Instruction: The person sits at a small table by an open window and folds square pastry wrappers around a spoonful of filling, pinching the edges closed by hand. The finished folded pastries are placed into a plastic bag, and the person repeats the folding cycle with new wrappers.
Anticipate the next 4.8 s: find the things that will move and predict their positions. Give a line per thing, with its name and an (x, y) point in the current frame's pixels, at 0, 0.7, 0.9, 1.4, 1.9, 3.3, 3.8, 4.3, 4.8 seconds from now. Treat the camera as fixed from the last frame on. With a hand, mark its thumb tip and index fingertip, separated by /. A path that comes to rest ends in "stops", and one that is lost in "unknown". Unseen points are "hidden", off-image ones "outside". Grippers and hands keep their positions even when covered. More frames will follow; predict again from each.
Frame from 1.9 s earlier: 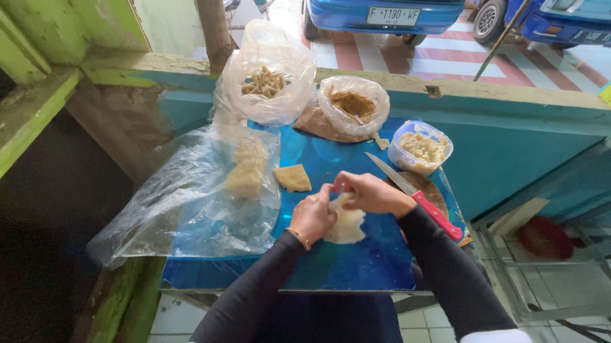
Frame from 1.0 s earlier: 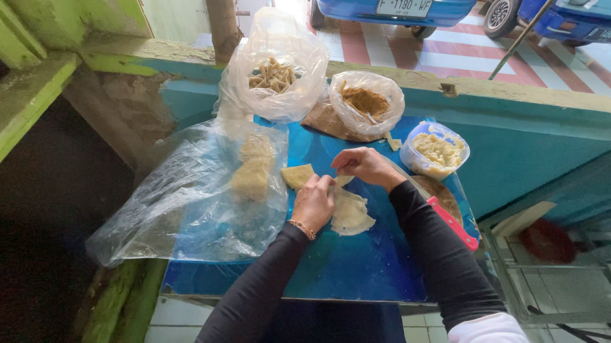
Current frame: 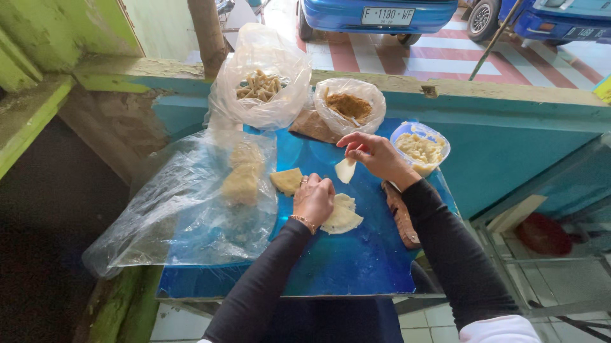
thin pale pastry wrapper: (346, 171) (330, 182) (331, 184) (331, 184) (331, 184) (331, 184) (334, 185) (336, 187) (335, 181)
left hand: (330, 192)/(328, 194) (332, 201)/(332, 201) (332, 202)/(332, 201) (332, 198)/(331, 196) (326, 187)/(324, 186) (316, 231)/(311, 231) (318, 172)/(319, 167) (337, 177)/(325, 172) (322, 173)/(325, 163)
right hand: (353, 154)/(341, 145) (316, 166)/(311, 164) (323, 169)/(319, 163) (338, 187)/(344, 180) (357, 174)/(357, 174) (365, 237)/(365, 230) (335, 169)/(331, 167) (337, 178)/(339, 176) (341, 176)/(341, 175)

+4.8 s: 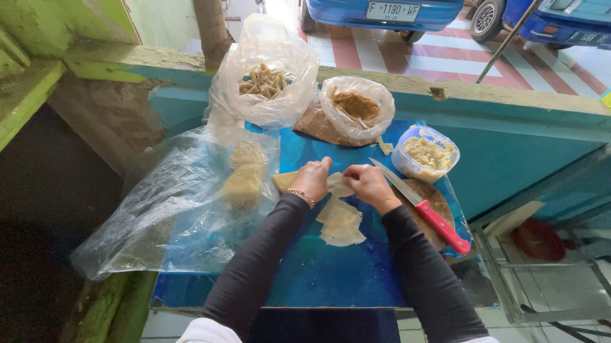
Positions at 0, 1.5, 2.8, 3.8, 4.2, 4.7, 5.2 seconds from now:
small white plastic spoon: (360, 122) (360, 122) (365, 107) (357, 229) (354, 230) (356, 232) (358, 234)
left hand: (325, 175)/(328, 165) (322, 191)/(328, 189) (320, 201)/(326, 199) (325, 239)/(319, 237) (322, 237)/(317, 237) (327, 237)/(323, 234) (326, 234)/(324, 228)
right hand: (345, 180)/(344, 178) (350, 94)/(350, 92) (376, 104)/(373, 111) (372, 223)/(369, 231) (372, 232)/(370, 229) (384, 242)/(375, 233) (386, 240)/(379, 234)

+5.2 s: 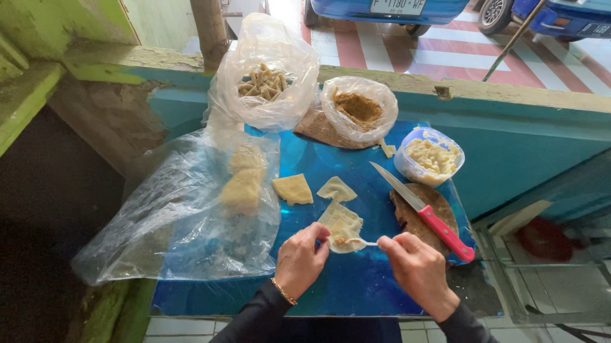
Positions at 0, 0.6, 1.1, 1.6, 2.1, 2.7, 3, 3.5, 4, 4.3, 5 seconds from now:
small white plastic spoon: (359, 242) (371, 122) (361, 124) stops
left hand: (327, 240)/(325, 235) (330, 245)/(329, 241) (334, 247)/(337, 241) (335, 252)/(342, 240) (332, 249)/(334, 241) (334, 237)/(335, 229) (334, 233)/(333, 229) (334, 229)/(331, 229) (337, 229)/(335, 227) (339, 225)/(333, 222) (335, 230)/(330, 217)
right hand: (388, 248)/(381, 241) (378, 120)/(377, 118) (360, 244)/(366, 240) (356, 247)/(363, 243) (347, 246)/(350, 232) (344, 248)/(343, 239) (343, 233)/(344, 229) (345, 241)/(346, 234) (341, 232)/(346, 227) (345, 234)/(345, 228) (344, 228)/(344, 224)

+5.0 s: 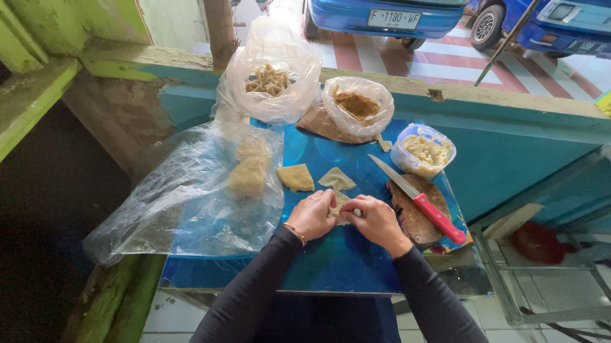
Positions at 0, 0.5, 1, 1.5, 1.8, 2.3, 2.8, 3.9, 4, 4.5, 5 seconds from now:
thin pale pastry wrapper: (339, 211) (337, 211) (338, 202) (339, 204) (337, 202) (340, 205) (336, 191) hidden hidden hidden hidden
thin pale pastry wrapper: hidden hidden (343, 219) (343, 219) (343, 219) (343, 219) (343, 219) (343, 213) (345, 213) (343, 223) (340, 240)
left hand: (335, 217)/(331, 205) (329, 236)/(335, 229) (331, 217)/(336, 211) (339, 209)/(332, 206) (333, 220)/(330, 197) (330, 220)/(330, 212) (335, 190)/(330, 185) (333, 213)/(327, 210) (335, 210)/(329, 208) (327, 221)/(329, 216) (322, 248)/(321, 243)
right hand: (343, 214)/(344, 211) (340, 215)/(343, 211) (340, 209)/(343, 205) (343, 208)/(346, 202) (344, 202)/(346, 197) (346, 196)/(347, 191) (336, 194)/(332, 187) (354, 213)/(359, 212) (355, 209)/(358, 209) (359, 220)/(358, 216) (363, 245)/(362, 236)

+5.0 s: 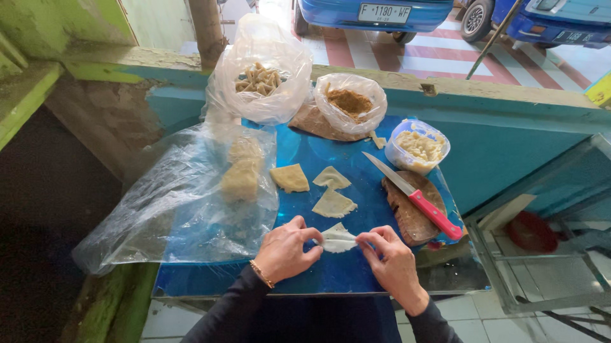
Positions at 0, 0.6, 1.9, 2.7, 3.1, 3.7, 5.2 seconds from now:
thin pale pastry wrapper: (337, 239) (342, 241) (337, 227) (339, 251) stops
small white plastic spoon: (353, 116) (353, 116) (353, 116) (353, 116) (353, 116) (355, 110) (369, 114)
left hand: (319, 249)/(318, 244) (332, 225)/(340, 220) (336, 209)/(334, 207) (336, 226)/(340, 226) (322, 259)/(327, 261) (322, 260)/(326, 255) (317, 249)/(322, 244)
right hand: (360, 243)/(359, 235) (358, 265)/(342, 251) (355, 224)/(350, 208) (359, 249)/(356, 241) (380, 212)/(376, 201) (363, 98)/(363, 100) (391, 118)/(386, 120)

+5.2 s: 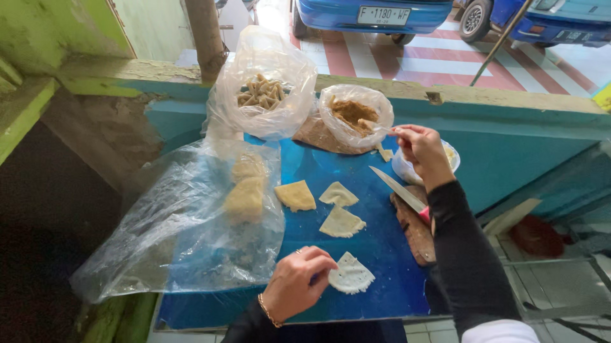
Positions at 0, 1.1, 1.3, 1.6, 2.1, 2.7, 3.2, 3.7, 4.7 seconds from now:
small white plastic spoon: (376, 127) (364, 276) (362, 277) (365, 278) (374, 116) (363, 133) stops
left hand: (326, 274)/(331, 268) (334, 268)/(334, 262) (328, 275)/(327, 267) (330, 281)/(328, 270) (332, 283)/(326, 280) (343, 290)/(342, 276) (343, 294)/(340, 287) (346, 273)/(340, 271) (345, 266)/(342, 259)
right hand: (399, 131)/(393, 132) (385, 277)/(381, 271) (386, 281)/(381, 274) (391, 279)/(386, 273) (389, 114)/(383, 113) (369, 280)/(375, 275) (361, 283)/(359, 274) (351, 275)/(352, 269) (350, 271)/(353, 265)

